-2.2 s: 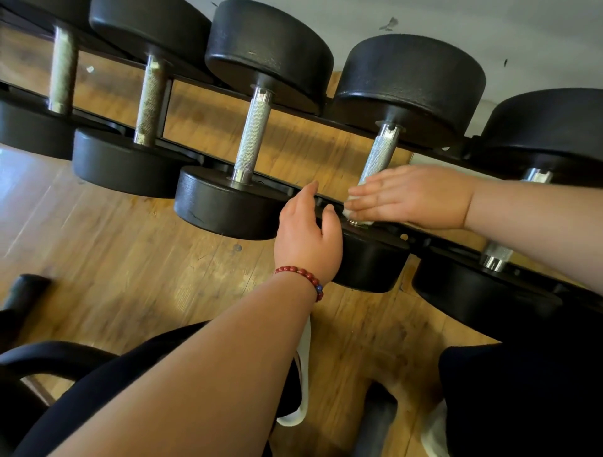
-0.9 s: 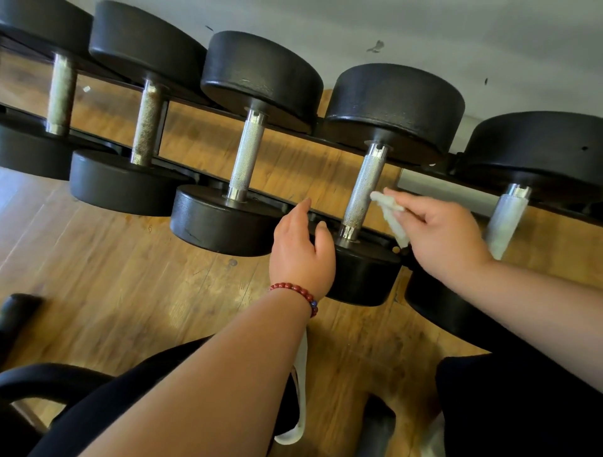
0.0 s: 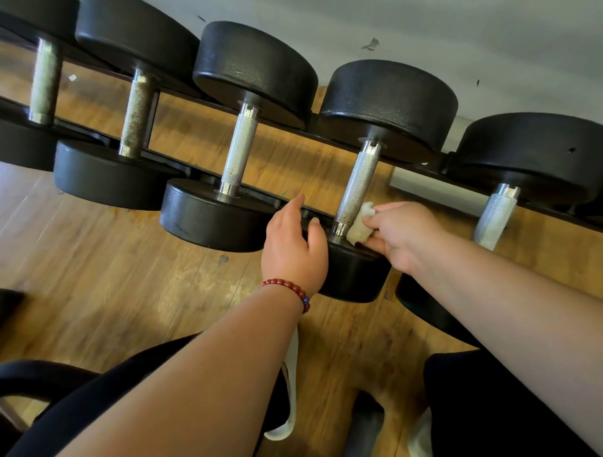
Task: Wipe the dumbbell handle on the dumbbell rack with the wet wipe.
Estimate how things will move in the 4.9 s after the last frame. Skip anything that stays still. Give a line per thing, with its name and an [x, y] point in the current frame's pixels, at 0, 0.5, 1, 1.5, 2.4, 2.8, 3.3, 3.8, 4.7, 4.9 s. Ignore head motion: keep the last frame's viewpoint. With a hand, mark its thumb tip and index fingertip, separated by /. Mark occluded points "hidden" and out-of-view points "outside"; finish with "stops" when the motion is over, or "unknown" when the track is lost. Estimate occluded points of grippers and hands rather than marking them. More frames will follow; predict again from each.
white wet wipe: [361, 223] [362, 220] [366, 221] [370, 208] [377, 187] [382, 174] [382, 180] [340, 196] [332, 210] [328, 209]
left hand: [311, 215]/[299, 189] [312, 215]/[300, 189] [312, 216]/[300, 189] [311, 216]/[300, 189] [312, 215]/[300, 189] [312, 215]/[302, 189] [317, 210]/[307, 190] [334, 182]/[329, 175] [333, 207]/[339, 207] [326, 206]/[332, 205]
right hand: [360, 221]/[363, 210] [361, 213]/[361, 203] [358, 213]/[366, 202] [363, 199]/[369, 185] [375, 174]/[379, 163] [378, 160]/[388, 152] [383, 171]/[391, 159] [365, 187]/[365, 174] [354, 214]/[352, 204] [352, 221]/[352, 206]

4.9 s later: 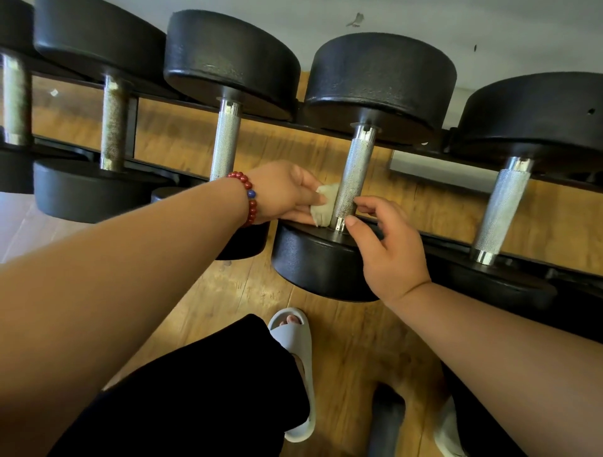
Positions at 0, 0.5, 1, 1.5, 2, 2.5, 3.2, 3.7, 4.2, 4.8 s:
white wet wipe: [325, 204] [332, 191] [327, 203] [329, 196] [340, 165] [342, 149] [374, 158] [369, 175] [372, 165] [366, 191]
left hand: [322, 201]/[328, 199] [331, 188]/[337, 188] [326, 199]/[334, 201] [328, 192]/[337, 192] [339, 164]/[352, 161] [346, 155]/[359, 152] [367, 137]/[367, 143] [367, 158]/[366, 169] [373, 155]/[373, 162] [376, 174]/[360, 189]

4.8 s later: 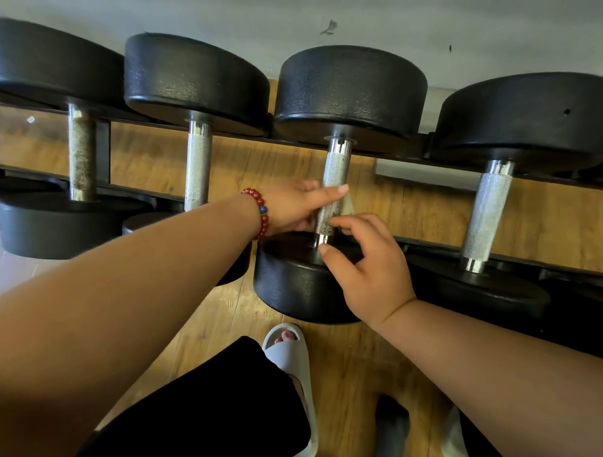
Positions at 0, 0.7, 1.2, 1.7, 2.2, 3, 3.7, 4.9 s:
white wet wipe: [346, 204] [347, 189] [310, 199] [317, 211] [312, 221] [293, 210] [272, 287] [238, 339]
left hand: [353, 188]/[341, 202] [333, 172]/[345, 184] [318, 185]/[327, 194] [341, 206]/[345, 201] [339, 193]/[340, 209] [290, 204]/[297, 202] [242, 259]/[263, 250] [141, 336]/[134, 269]
right hand: [326, 242]/[327, 219] [325, 241]/[326, 220] [325, 241]/[325, 220] [326, 240]/[325, 220] [325, 241]/[325, 219] [323, 241]/[325, 219] [290, 282]/[292, 273] [235, 348]/[226, 284]

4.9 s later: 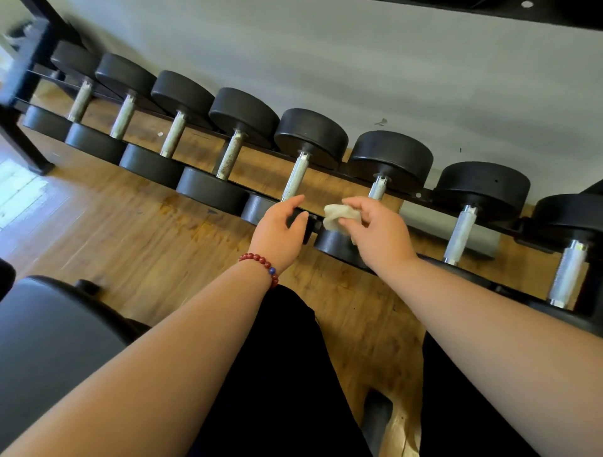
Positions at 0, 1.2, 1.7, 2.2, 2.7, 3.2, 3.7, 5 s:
white wet wipe: [339, 217] [286, 178] [284, 179] [290, 165] [284, 181] [290, 167] [291, 163] [295, 165]
left hand: [304, 209]/[301, 190] [272, 186]/[268, 178] [268, 185]/[264, 175] [266, 185]/[263, 174] [266, 185]/[263, 175] [268, 185]/[263, 175] [274, 186]/[268, 175] [270, 183]/[271, 175]
right hand: [341, 215]/[339, 198] [302, 195]/[285, 182] [302, 188]/[286, 176] [307, 179]/[292, 165] [308, 190]/[286, 176] [309, 186]/[289, 168] [308, 173]/[291, 165] [318, 185]/[295, 163]

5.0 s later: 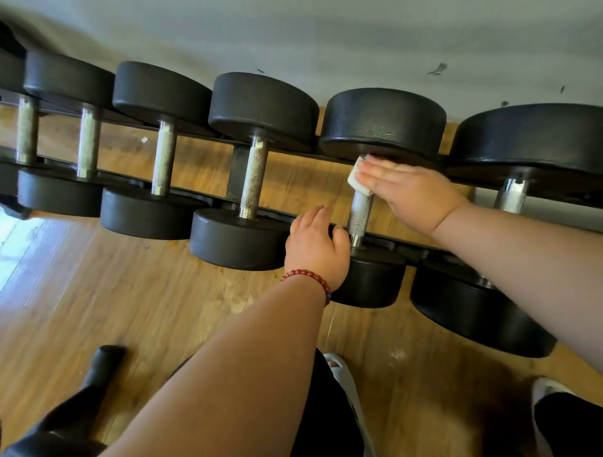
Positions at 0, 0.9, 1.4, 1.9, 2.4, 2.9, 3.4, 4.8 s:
white wet wipe: [359, 176] [352, 193] [359, 192] [349, 228] [350, 220] [350, 227] [354, 221] [373, 213]
left hand: [337, 223]/[328, 202] [334, 222]/[324, 201] [335, 227]/[327, 207] [327, 230]/[325, 207] stops
right hand: [401, 201]/[362, 175] [391, 216]/[353, 192] [395, 215]/[356, 196] [372, 238]/[347, 229] [372, 228]/[348, 225] [375, 238]/[348, 234] [369, 230]/[347, 220] [373, 205]/[379, 197]

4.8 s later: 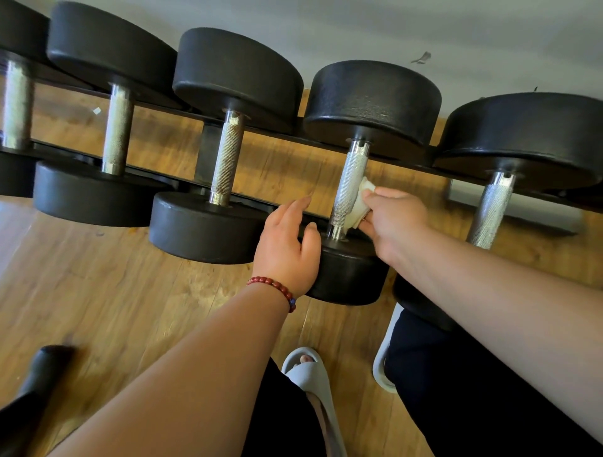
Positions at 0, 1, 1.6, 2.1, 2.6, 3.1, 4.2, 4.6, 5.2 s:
white wet wipe: [359, 204] [355, 216] [359, 207] [362, 190] [366, 179] [367, 177] [324, 181] [339, 165] [337, 159]
left hand: [310, 220]/[308, 193] [310, 220]/[308, 192] [330, 203]/[325, 180] [325, 200]/[321, 177] [324, 200]/[320, 177] [324, 200]/[321, 178] [325, 168]/[321, 168] [339, 161]/[345, 161] [340, 149]/[343, 151]
right hand: [359, 195]/[367, 186] [358, 207]/[362, 202] [359, 195]/[365, 189] [362, 182]/[368, 174] [365, 176]/[371, 168] [365, 172]/[371, 161] [342, 202]/[354, 177] [345, 207]/[354, 179] [342, 208]/[355, 183]

